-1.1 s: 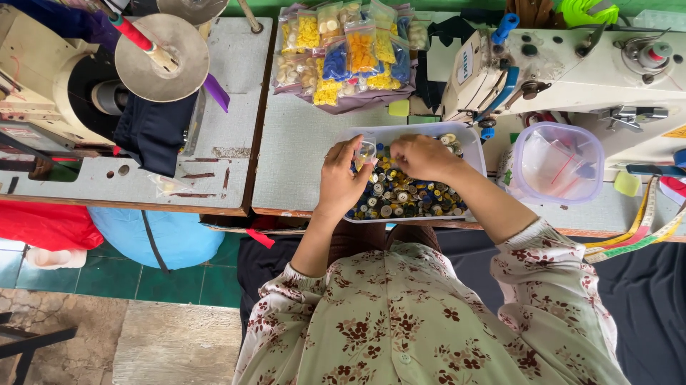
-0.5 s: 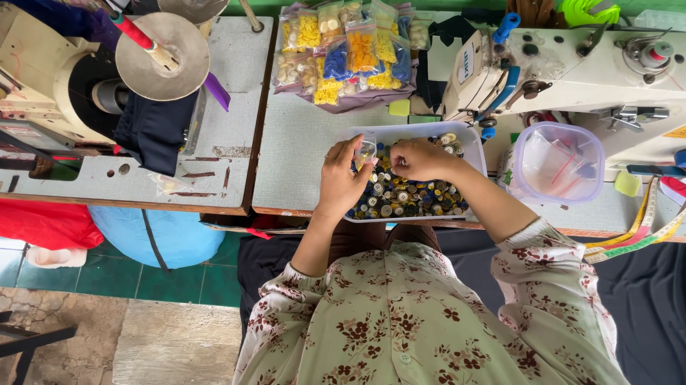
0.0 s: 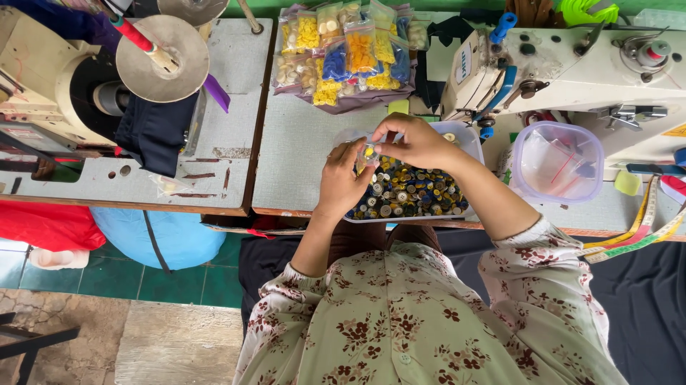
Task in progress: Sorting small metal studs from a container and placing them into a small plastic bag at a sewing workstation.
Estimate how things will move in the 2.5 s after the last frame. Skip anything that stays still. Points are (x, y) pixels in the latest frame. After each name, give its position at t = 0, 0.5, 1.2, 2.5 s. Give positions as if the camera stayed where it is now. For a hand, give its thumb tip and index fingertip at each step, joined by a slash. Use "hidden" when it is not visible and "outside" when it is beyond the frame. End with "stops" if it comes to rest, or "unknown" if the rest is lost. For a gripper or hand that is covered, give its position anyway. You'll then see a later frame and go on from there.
right hand: (375, 148)/(374, 142) (426, 191)/(423, 196) (418, 148)/(411, 155) (379, 147)/(365, 139)

